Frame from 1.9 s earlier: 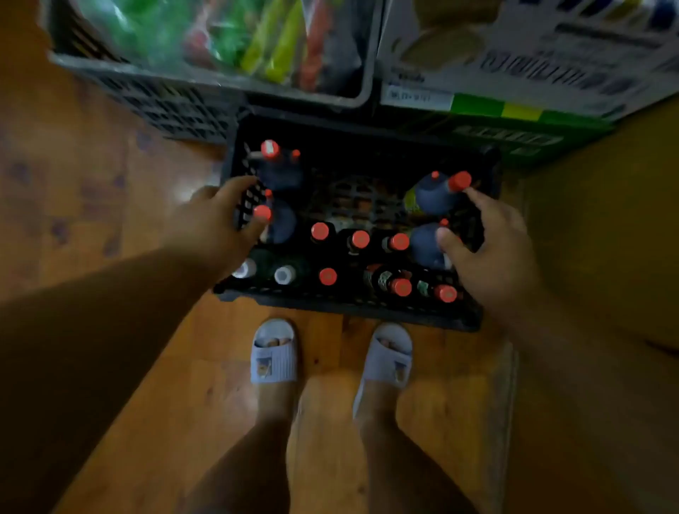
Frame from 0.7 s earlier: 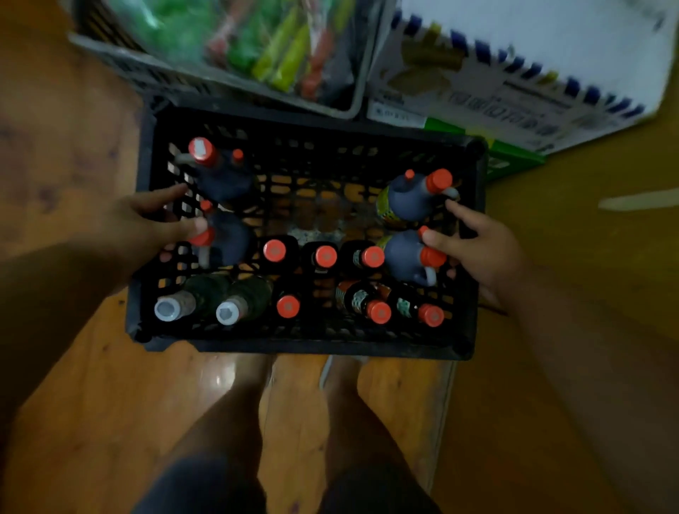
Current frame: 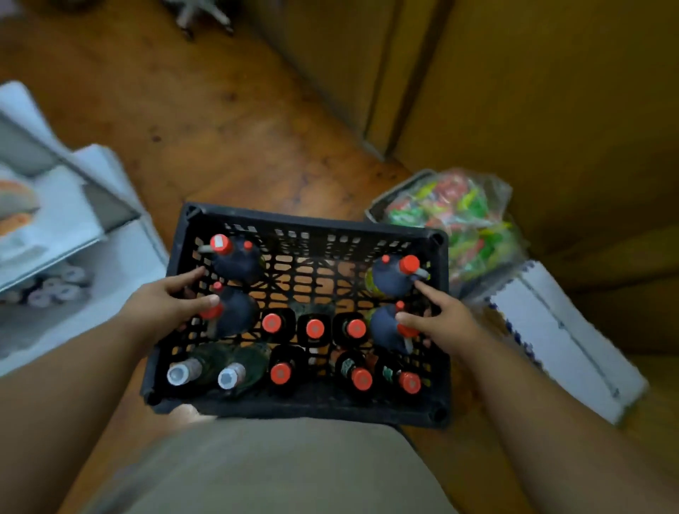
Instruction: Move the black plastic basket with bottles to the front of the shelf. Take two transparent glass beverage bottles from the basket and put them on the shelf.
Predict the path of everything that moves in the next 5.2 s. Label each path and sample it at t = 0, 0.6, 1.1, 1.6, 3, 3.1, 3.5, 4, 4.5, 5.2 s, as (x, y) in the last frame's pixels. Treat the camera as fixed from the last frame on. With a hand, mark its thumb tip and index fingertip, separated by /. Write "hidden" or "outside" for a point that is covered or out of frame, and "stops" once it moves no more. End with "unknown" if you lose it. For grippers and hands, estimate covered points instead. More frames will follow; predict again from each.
black plastic basket: (306, 313) (78, 400) outside outside outside outside outside outside outside outside
clear glass bottle with yellow label: (204, 364) outside outside outside outside outside outside outside outside outside
clear glass bottle with yellow label: (244, 368) (83, 498) outside outside outside outside outside outside outside outside
large dark soy sauce jug: (230, 312) (5, 485) outside outside outside outside outside outside outside outside
large dark soy sauce jug: (238, 262) outside outside outside outside outside outside outside outside outside
small dark soy sauce bottle: (276, 325) (78, 434) outside outside outside outside outside outside outside outside
small dark soy sauce bottle: (284, 368) (125, 452) outside outside outside outside outside outside outside outside
left hand: (217, 297)/(204, 265) outside outside outside outside outside outside outside outside outside
right hand: (395, 311)/(414, 275) (157, 302)/(162, 257) outside outside outside outside outside outside outside outside

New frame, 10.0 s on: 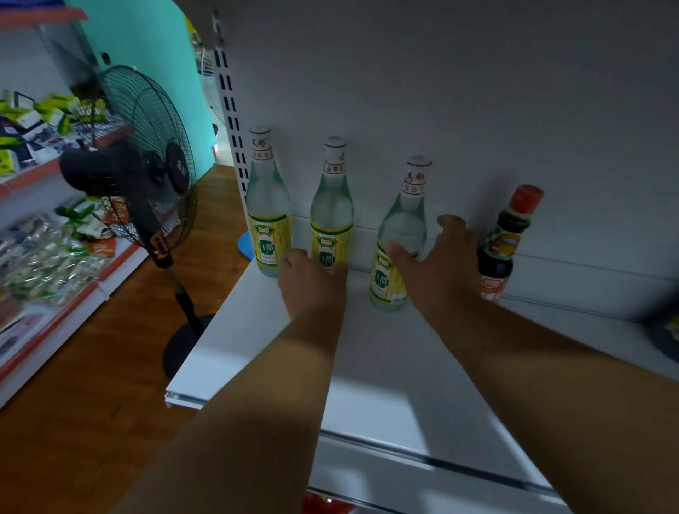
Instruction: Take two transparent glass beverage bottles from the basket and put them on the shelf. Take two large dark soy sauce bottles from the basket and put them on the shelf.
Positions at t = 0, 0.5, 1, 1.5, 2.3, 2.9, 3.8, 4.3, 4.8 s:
clear glass bottle with yellow label: (399, 244) (399, 231) (401, 224) (401, 227) (393, 242) stops
left hand: (344, 265)/(308, 259) (378, 280)/(374, 253) (384, 279)/(380, 252) (393, 296)/(395, 258) (391, 323)/(390, 287) outside outside unknown
right hand: (387, 243)/(437, 217) (410, 245)/(425, 228) (407, 232)/(416, 228) (416, 249)/(413, 241) (450, 294)/(448, 261) outside outside outside outside

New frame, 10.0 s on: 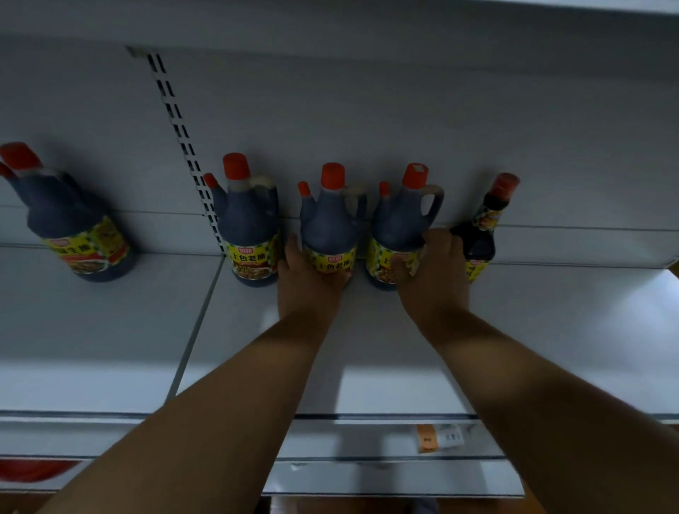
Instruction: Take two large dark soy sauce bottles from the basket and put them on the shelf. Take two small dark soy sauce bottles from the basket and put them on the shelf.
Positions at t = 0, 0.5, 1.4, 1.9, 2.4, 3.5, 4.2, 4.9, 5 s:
left hand: (349, 271)/(296, 235) (335, 271)/(309, 238) (397, 286)/(387, 239) (396, 290)/(390, 246) (393, 317)/(377, 276) outside outside outside outside
right hand: (397, 262)/(423, 238) (333, 259)/(348, 220) (409, 248)/(421, 225) (418, 249)/(426, 226) (413, 287)/(414, 260) outside outside outside outside

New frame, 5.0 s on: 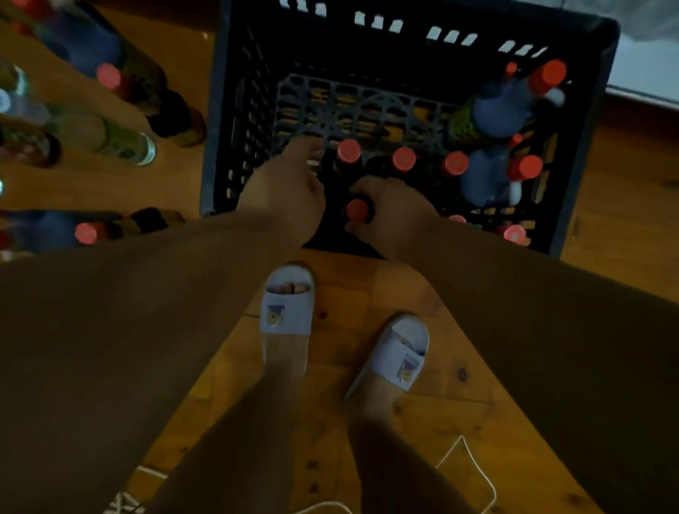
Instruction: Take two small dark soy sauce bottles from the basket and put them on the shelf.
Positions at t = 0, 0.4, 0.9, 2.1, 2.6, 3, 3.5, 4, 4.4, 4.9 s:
small dark soy sauce bottle: (346, 164) (342, 161) (281, 94) hidden hidden hidden hidden hidden hidden hidden
small dark soy sauce bottle: (356, 212) (359, 206) (384, 93) hidden hidden hidden hidden hidden hidden hidden
left hand: (318, 179)/(319, 135) (348, 167)/(353, 138) (292, 82)/(297, 29) unknown
right hand: (347, 225)/(351, 186) (346, 217)/(346, 193) (352, 118)/(385, 144) unknown

